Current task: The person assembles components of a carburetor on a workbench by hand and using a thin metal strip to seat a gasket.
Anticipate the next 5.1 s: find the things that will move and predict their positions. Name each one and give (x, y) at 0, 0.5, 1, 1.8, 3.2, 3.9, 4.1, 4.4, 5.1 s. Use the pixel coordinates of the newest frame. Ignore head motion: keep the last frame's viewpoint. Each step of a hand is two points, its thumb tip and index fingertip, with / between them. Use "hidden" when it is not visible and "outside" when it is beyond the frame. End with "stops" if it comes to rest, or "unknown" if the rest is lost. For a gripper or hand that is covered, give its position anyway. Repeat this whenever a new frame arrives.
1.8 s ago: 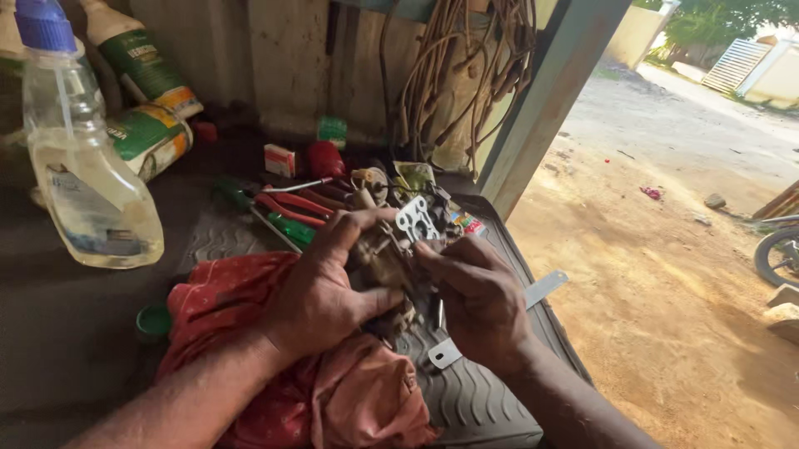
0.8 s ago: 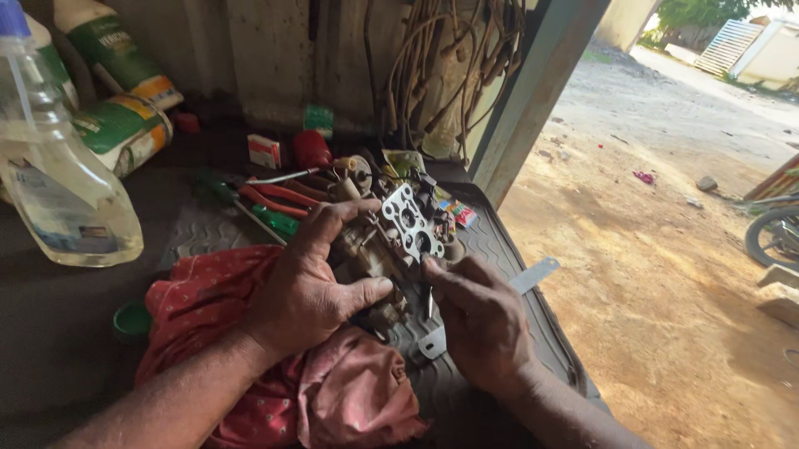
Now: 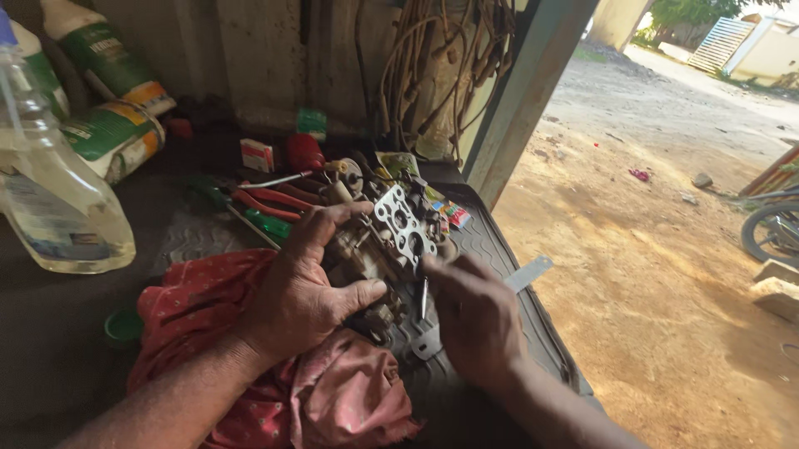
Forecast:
thin flat metal strip: (482, 308) (482, 308) (482, 308) (483, 310) (542, 295) (547, 292) stops
small dark sandpaper piece: (438, 259) (444, 249) (411, 289) (405, 336) stops
right hand: (438, 283)/(424, 262) (444, 266)/(432, 248) (420, 305)/(405, 281) (464, 353)/(444, 316) (480, 267)/(475, 248) (471, 273)/(462, 242) stops

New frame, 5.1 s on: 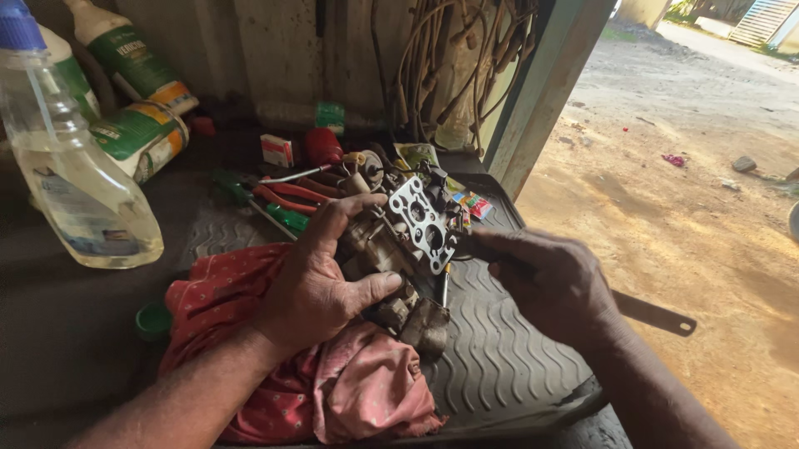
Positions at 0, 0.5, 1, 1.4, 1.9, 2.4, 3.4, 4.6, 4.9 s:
thin flat metal strip: (574, 284) (576, 284) (586, 297) (575, 296) (578, 296) (581, 296) (575, 300) (560, 310) (561, 309)
right hand: (492, 267)/(478, 234) (507, 248)/(510, 209) (477, 274)/(476, 248) (468, 287)/(465, 263) (470, 287)/(470, 259) (485, 270)/(486, 243) (462, 292)/(464, 270) (454, 293)/(454, 270) (454, 287)/(459, 265)

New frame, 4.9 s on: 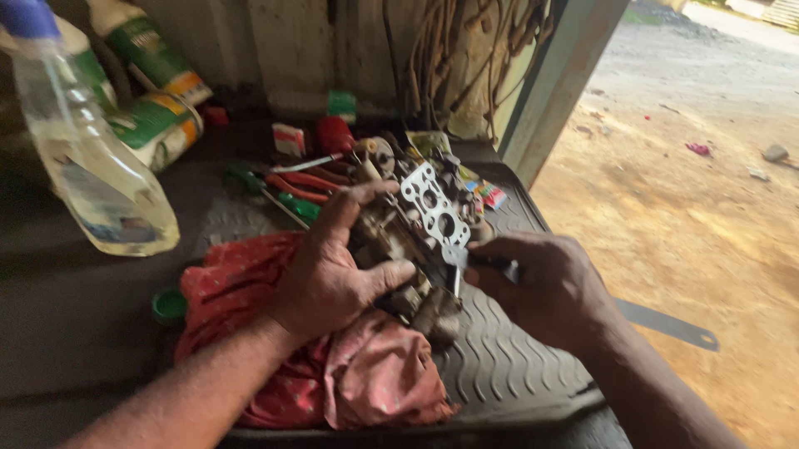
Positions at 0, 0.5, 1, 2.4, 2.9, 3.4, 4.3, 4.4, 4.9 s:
thin flat metal strip: (581, 298) (608, 289) (604, 290) (504, 346) stops
small dark sandpaper piece: (438, 317) (438, 317) (438, 317) (435, 318) (476, 229) (455, 233) (453, 230) (456, 232) (467, 233)
right hand: (470, 277)/(475, 255) (497, 255)/(503, 237) (492, 258)/(497, 240) (441, 333)/(445, 295) (483, 232)/(482, 218) (463, 259)/(453, 224) (464, 245)/(455, 228) (467, 249)/(452, 230) (475, 249)/(465, 237)

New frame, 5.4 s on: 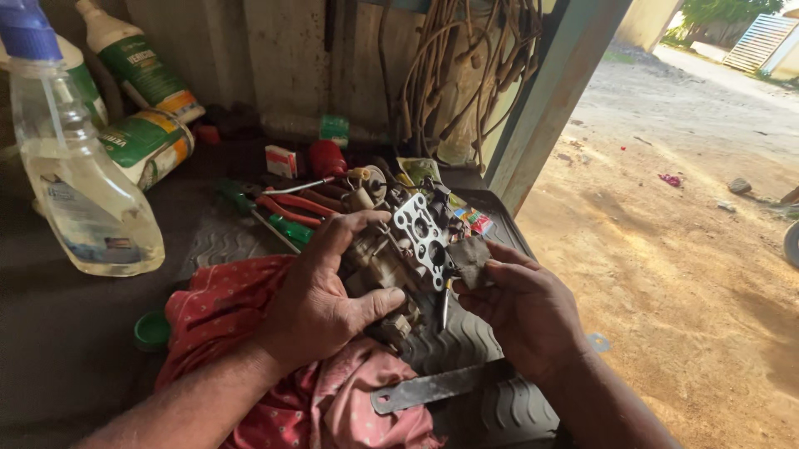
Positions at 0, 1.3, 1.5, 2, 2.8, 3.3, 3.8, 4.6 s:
small dark sandpaper piece: (469, 261) (484, 256) (488, 261) (478, 261) (440, 257) (453, 261) (452, 255) (447, 269)
right hand: (497, 264)/(482, 243) (512, 256)/(483, 242) (487, 269)/(497, 239) (485, 260)/(482, 249) (451, 262)/(445, 252) (462, 263)/(454, 252) (463, 256)/(455, 248) (461, 280)/(455, 266)

